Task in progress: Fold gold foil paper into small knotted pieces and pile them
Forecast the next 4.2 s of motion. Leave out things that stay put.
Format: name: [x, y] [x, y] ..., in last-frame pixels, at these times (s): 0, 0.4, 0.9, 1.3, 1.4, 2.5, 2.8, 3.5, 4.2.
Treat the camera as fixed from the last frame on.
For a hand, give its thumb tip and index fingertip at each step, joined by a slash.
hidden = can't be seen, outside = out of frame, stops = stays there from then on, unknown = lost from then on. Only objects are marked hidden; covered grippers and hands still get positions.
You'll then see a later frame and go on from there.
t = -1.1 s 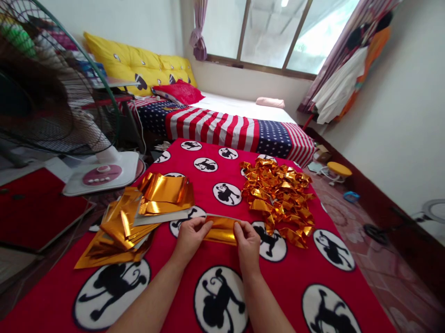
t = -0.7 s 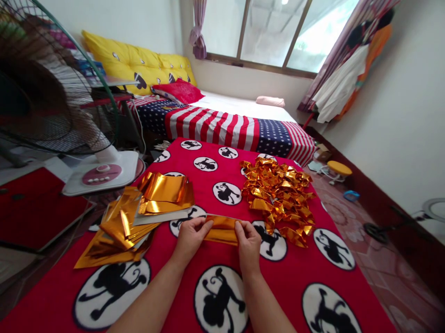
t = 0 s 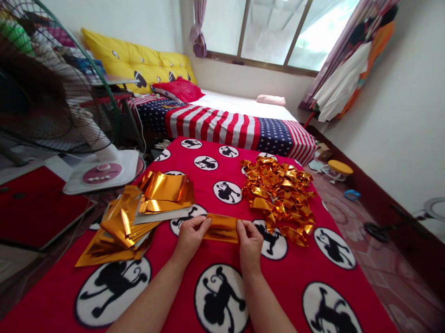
left hand: [211, 220]/[209, 230] [210, 219]/[208, 230] [208, 220]/[208, 222] [208, 220]/[205, 217] [209, 220]/[209, 218] unknown
right hand: [239, 222]/[236, 227] [239, 222]/[236, 228] [233, 221]/[231, 228] [233, 222]/[231, 229] [233, 222]/[231, 229] [190, 226]/[210, 203] [196, 230]/[217, 207] [209, 257]/[225, 224] [209, 255]/[215, 228]

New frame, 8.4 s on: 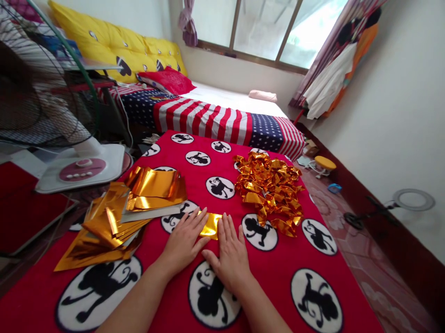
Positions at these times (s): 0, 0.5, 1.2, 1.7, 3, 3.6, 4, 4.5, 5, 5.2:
small knotted gold foil piece: [289, 227] [289, 227] [289, 227] [289, 227] [286, 226] [285, 222] [291, 209] [286, 197] hidden hidden
left hand: [206, 236]/[211, 216] [201, 224]/[206, 223] [201, 230]/[205, 206] [202, 231]/[206, 207] stops
right hand: [204, 250]/[218, 220] [227, 226]/[223, 209] [228, 221]/[230, 207] [247, 220]/[247, 211] [281, 217]/[283, 215] [287, 214]/[286, 214] [287, 202]/[291, 203] [285, 188]/[291, 189] [269, 203]/[275, 199] [237, 216]/[242, 208]

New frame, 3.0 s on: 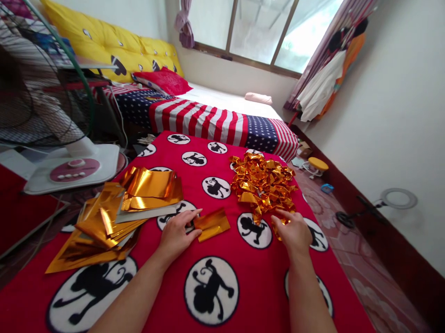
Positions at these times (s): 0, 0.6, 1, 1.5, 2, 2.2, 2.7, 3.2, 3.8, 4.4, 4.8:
gold foil sheet with white backing: [212, 224] [212, 224] [213, 224] [212, 224] [212, 225] [211, 224] [211, 226] [211, 225] [212, 226] [214, 233] [218, 222]
small knotted gold foil piece: [280, 225] [280, 220] [285, 208] [280, 196] hidden hidden hidden hidden hidden hidden hidden
left hand: [199, 229]/[202, 210] [199, 230]/[202, 211] [199, 229]/[202, 211] [199, 229]/[202, 210] [199, 229]/[202, 211] [199, 229]/[202, 210] [198, 230]/[203, 208] [204, 226]/[204, 210] [204, 219]/[203, 219] [205, 222]/[205, 226] [208, 220]/[206, 214]
right hand: [275, 216]/[277, 214] [281, 213]/[280, 213] [281, 201]/[285, 202] [279, 187]/[284, 189] [263, 202]/[269, 198] [233, 215]/[238, 207] [222, 224]/[233, 206] [224, 221]/[234, 206] [226, 219]/[223, 220] [226, 217]/[223, 220] [233, 215]/[230, 217]

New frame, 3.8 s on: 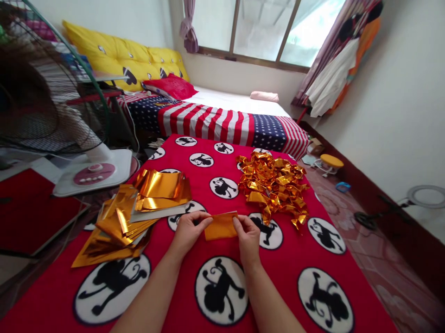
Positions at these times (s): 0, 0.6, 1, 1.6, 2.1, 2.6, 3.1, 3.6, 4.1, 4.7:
gold foil sheet with white backing: [220, 226] [222, 232] [226, 222] [230, 218] [228, 211] [221, 207] [221, 208] [222, 209] [229, 209] [221, 212]
left hand: [212, 218]/[212, 218] [213, 222]/[214, 225] [216, 220]/[214, 214] [225, 225]/[222, 232] [224, 222]/[222, 225] [213, 214]/[211, 221] [224, 221]/[222, 224] [215, 218]/[212, 223] [205, 214]/[207, 202] [207, 218]/[214, 214]
right hand: [234, 219]/[231, 220] [235, 217]/[231, 220] [241, 215]/[238, 217] [248, 215]/[246, 212] [225, 220]/[222, 227] [234, 219]/[232, 230] [233, 220]/[232, 231] [234, 220]/[234, 233] [241, 219]/[241, 229] [237, 222]/[242, 209]

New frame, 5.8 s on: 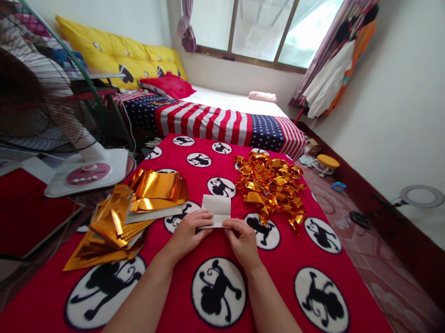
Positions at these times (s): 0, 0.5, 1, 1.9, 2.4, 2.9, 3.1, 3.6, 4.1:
left hand: [211, 229]/[216, 224] [208, 219]/[211, 220] [208, 219]/[204, 224] [206, 220]/[200, 216] [208, 218]/[206, 218] [207, 215]/[203, 224] [208, 215]/[203, 224] [207, 218]/[207, 220] [206, 219]/[208, 217]
right hand: [228, 228]/[222, 226] [227, 224]/[225, 222] [226, 223]/[228, 221] [226, 223]/[231, 218] [229, 217]/[229, 223] [231, 216]/[231, 226] [231, 217]/[230, 225] stops

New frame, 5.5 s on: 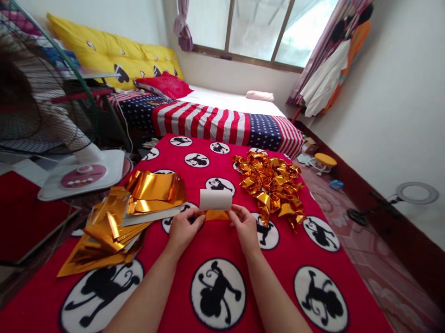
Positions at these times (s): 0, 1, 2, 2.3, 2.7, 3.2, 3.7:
right hand: [231, 210]/[230, 207] [225, 219]/[233, 214] [226, 216]/[227, 216] [225, 217]/[226, 216] [227, 216]/[227, 216] [228, 214]/[228, 219] [229, 216]/[228, 223]

